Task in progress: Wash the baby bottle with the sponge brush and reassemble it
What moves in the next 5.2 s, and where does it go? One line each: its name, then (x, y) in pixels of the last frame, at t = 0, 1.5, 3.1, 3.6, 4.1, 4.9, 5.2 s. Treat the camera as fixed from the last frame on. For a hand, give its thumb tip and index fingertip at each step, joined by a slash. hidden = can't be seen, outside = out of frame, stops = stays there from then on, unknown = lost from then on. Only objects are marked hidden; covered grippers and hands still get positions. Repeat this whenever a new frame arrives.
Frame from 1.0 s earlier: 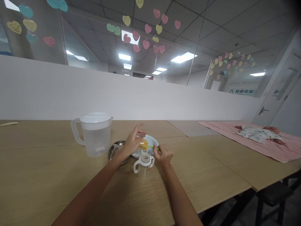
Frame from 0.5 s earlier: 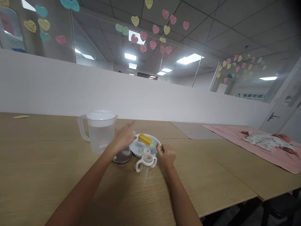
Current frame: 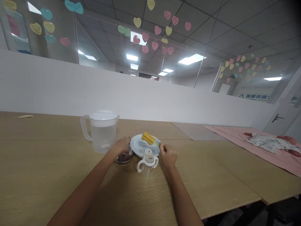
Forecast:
yellow sponge brush with green handle: (155, 142) (157, 141) (160, 142) (160, 141) (160, 143) (160, 145) (160, 146)
white screw collar ring: (148, 152) (148, 152) (148, 152) (148, 146) (147, 140) (137, 132) (126, 148)
silicone nipple with weighted straw: (141, 151) (143, 150) hidden (126, 153) stops
left hand: (127, 155)/(130, 142) (143, 151)/(142, 152) (137, 145)/(136, 146) (149, 153)/(146, 158) (151, 141)/(148, 132) (136, 136)/(139, 129) (125, 149)/(130, 145)
right hand: (161, 144)/(163, 151) (163, 142)/(163, 151) (168, 143)/(164, 149) (168, 143)/(164, 149) (168, 144)/(164, 150) (169, 145)/(167, 152) (170, 146)/(168, 153)

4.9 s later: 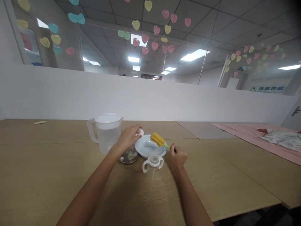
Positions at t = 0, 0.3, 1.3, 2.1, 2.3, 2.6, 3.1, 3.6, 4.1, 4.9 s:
yellow sponge brush with green handle: (165, 144) (165, 146) (166, 144) (172, 140) (167, 142) (163, 144) (158, 146) (161, 146) (179, 139) (173, 146)
clear baby bottle with white handles: (153, 167) (153, 167) (153, 168) (151, 138) (149, 139) (143, 139) (144, 139) (143, 138) (139, 137) (160, 171)
white screw collar ring: (141, 132) (131, 149) hidden (131, 156) stops
left hand: (139, 136)/(142, 130) (130, 149)/(135, 146) (165, 161)/(161, 158) (158, 144)/(155, 132) (155, 146)/(154, 132) (147, 143)/(150, 133) (148, 141)/(154, 140) (149, 139)/(153, 137) (146, 139)/(150, 132) (165, 179)/(167, 152)
right hand: (174, 145)/(172, 152) (175, 145)/(173, 153) (175, 143)/(172, 151) (179, 142)/(174, 148) (176, 143)/(173, 148) (172, 144)/(173, 151) (165, 143)/(167, 151) (172, 143)/(172, 150) (183, 145)/(180, 148) (169, 153)/(168, 155)

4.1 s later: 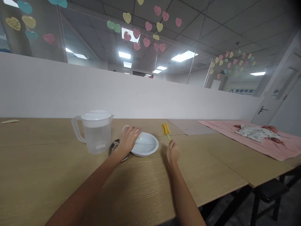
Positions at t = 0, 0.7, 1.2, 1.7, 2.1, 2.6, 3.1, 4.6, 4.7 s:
yellow sponge brush with green handle: (168, 136) (163, 143) (159, 148) (159, 150) stops
clear baby bottle with white handles: (130, 135) (150, 168) (148, 166) stops
silicone nipple with weighted straw: (116, 145) (116, 145) (117, 141) (118, 137) (119, 134) (140, 130) (143, 141) (141, 141) (141, 140)
thin wire straw brush: (144, 144) (144, 144) (144, 144) (144, 144) (148, 141) hidden hidden (150, 140) (149, 140)
left hand: (137, 137)/(141, 130) (155, 175)/(158, 149) (136, 140)/(134, 136) (121, 150)/(120, 150) (118, 135)/(119, 135) (138, 132)/(139, 131) (142, 142)/(145, 142) (140, 142)/(143, 141) (140, 141)/(143, 140)
right hand: (172, 141)/(170, 145) (159, 150)/(158, 152) (160, 141)/(158, 150) (159, 143)/(158, 148) (163, 141)/(160, 144) (175, 143)/(171, 145) (173, 141)/(170, 143) (163, 136)/(160, 139) (162, 136)/(159, 139)

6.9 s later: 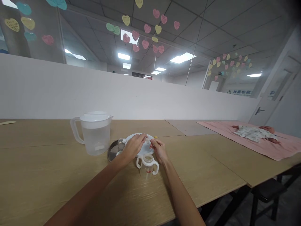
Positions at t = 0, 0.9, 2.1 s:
left hand: (145, 141)/(147, 140) (146, 140)/(149, 141) (143, 145)/(140, 152)

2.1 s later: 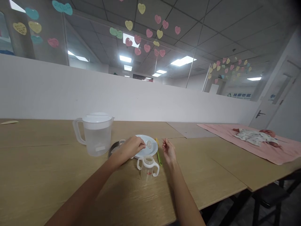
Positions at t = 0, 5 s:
silicone nipple with weighted straw: (149, 145) (150, 161)
left hand: (145, 146)/(141, 153) (119, 154)/(121, 154)

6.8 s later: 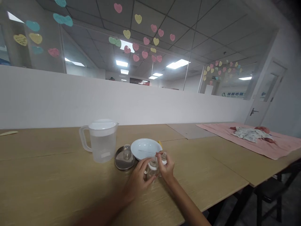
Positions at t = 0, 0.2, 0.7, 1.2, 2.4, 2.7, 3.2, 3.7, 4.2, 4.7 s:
white screw collar ring: (163, 160) (157, 158) (157, 162) (156, 160) (155, 160) stops
silicone nipple with weighted straw: (164, 156) (162, 155) (160, 159) (157, 158) (156, 157) (155, 156) stops
right hand: (159, 156)/(158, 156) (157, 155)/(156, 155) (157, 162)/(155, 158) (154, 160)/(156, 153) (155, 158)/(156, 153) (157, 158)/(154, 155) (153, 160)/(155, 153) (157, 161)/(159, 152) (160, 164)/(157, 163) (161, 160)/(158, 158)

